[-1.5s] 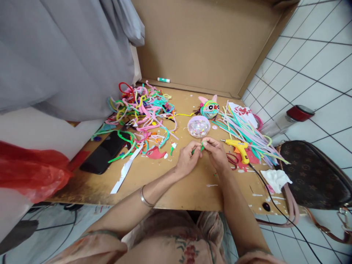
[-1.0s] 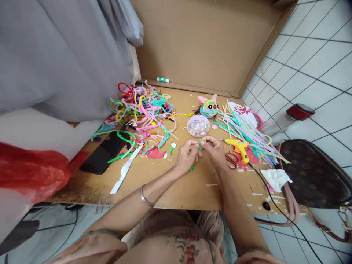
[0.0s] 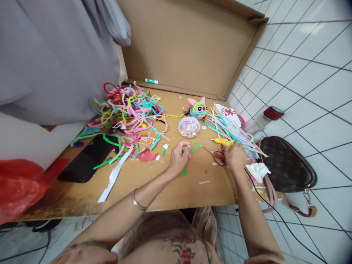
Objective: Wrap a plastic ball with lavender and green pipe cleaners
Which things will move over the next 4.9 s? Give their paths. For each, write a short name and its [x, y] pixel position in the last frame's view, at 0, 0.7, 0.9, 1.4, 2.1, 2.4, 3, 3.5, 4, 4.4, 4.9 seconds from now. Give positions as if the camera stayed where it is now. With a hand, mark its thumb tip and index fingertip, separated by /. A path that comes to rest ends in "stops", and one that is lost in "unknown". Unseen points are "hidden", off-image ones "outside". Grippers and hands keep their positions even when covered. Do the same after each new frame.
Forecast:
yellow hot glue gun: [227, 143] [230, 135] [218, 129] [213, 137] stops
right hand: [226, 145]/[231, 144] [222, 138]/[228, 139] [208, 135]/[216, 135] [206, 141]/[212, 140] stops

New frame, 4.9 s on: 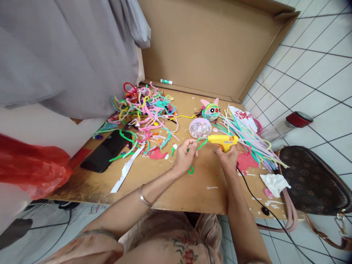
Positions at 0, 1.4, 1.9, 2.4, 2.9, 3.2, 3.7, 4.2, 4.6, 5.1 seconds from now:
green pipe cleaner: [197, 150] [197, 152] [194, 148] [191, 152] [194, 154] [197, 155] [198, 155] [195, 157] stops
yellow hot glue gun: [224, 140] [237, 147] stops
right hand: [217, 146]/[223, 146] [234, 150]/[239, 151] [201, 146]/[200, 145] [197, 143]/[197, 147] [196, 145]/[195, 149] [196, 144]/[196, 150] [196, 144]/[196, 151] [196, 144]/[195, 150] [196, 145]/[195, 151] [200, 143]/[199, 143]

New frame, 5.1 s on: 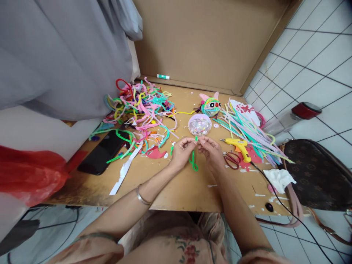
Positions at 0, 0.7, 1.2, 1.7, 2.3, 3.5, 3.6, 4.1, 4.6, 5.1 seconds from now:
green pipe cleaner: [193, 155] [194, 158] [194, 159] [193, 159] [193, 159] [188, 158] [188, 158] [190, 161] stops
left hand: [198, 142]/[196, 145] [202, 146]/[201, 147] [203, 146]/[201, 148] [203, 147]/[201, 148] [202, 146]/[201, 148] [195, 142]/[194, 144] [196, 142]/[195, 145] [199, 145]/[199, 148] stops
right hand: [200, 140]/[198, 140] [199, 143]/[201, 143] [200, 143]/[202, 144] [200, 144]/[202, 144] [200, 143]/[202, 145] [200, 147]/[199, 148] [204, 143]/[202, 145] stops

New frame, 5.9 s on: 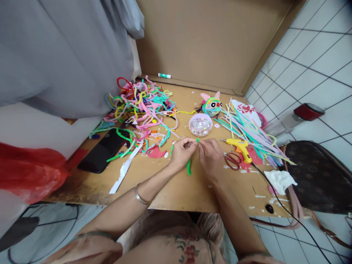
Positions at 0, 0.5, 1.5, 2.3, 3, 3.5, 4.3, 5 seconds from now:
green pipe cleaner: [190, 160] [190, 159] [191, 153] [191, 152] [191, 152] [192, 157] [195, 152] [190, 159]
left hand: [197, 144]/[197, 146] [197, 143]/[196, 145] [199, 147]/[201, 150] [199, 147]/[200, 148] [199, 147]/[201, 149] [203, 145]/[198, 150] [205, 152]/[196, 153] [201, 145]/[200, 148]
right hand: [201, 145]/[196, 143] [202, 142]/[202, 147] [202, 142]/[202, 147] [204, 143]/[204, 145] [202, 144]/[203, 145] [204, 143]/[205, 144] [208, 140]/[209, 142] [202, 142]/[204, 143]

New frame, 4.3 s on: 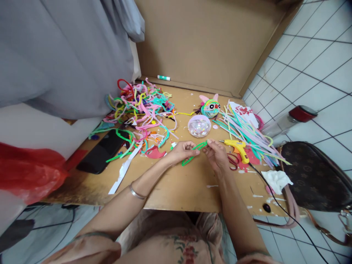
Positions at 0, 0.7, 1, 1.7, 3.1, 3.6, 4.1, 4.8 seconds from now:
green pipe cleaner: [194, 153] [189, 159] [188, 152] [190, 160] [187, 162] [187, 167] [186, 167] [187, 161]
left hand: [204, 153]/[195, 153] [200, 146]/[198, 148] [196, 147]/[199, 147] [198, 146]/[198, 147] [201, 143]/[197, 150] [199, 145]/[198, 145] stops
right hand: [206, 140]/[208, 142] [200, 142]/[203, 144] [199, 143]/[201, 145] [199, 143]/[202, 144] [197, 143]/[199, 145] stops

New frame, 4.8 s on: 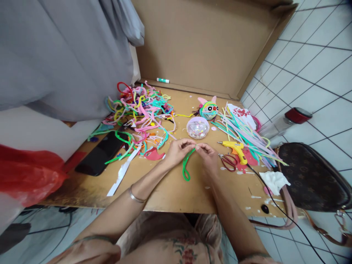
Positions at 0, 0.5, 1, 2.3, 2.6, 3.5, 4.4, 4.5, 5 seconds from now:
green pipe cleaner: [185, 162] [187, 163] [190, 162] [190, 161] [190, 160] [190, 161] [194, 154] stops
left hand: [196, 146]/[196, 146] [195, 147]/[196, 149] [198, 147]/[197, 147] [198, 148]/[196, 135] [196, 148]/[194, 135] [195, 145]/[193, 147] [192, 144]/[191, 148] [193, 143]/[190, 146] [191, 137]/[189, 142]
right hand: [196, 146]/[197, 148] [196, 146]/[197, 148] [197, 146]/[197, 147] [197, 145]/[198, 145] [197, 145]/[197, 145] [197, 146]/[192, 146] [198, 146]/[193, 141] [198, 145]/[196, 138] [191, 147]/[192, 151]

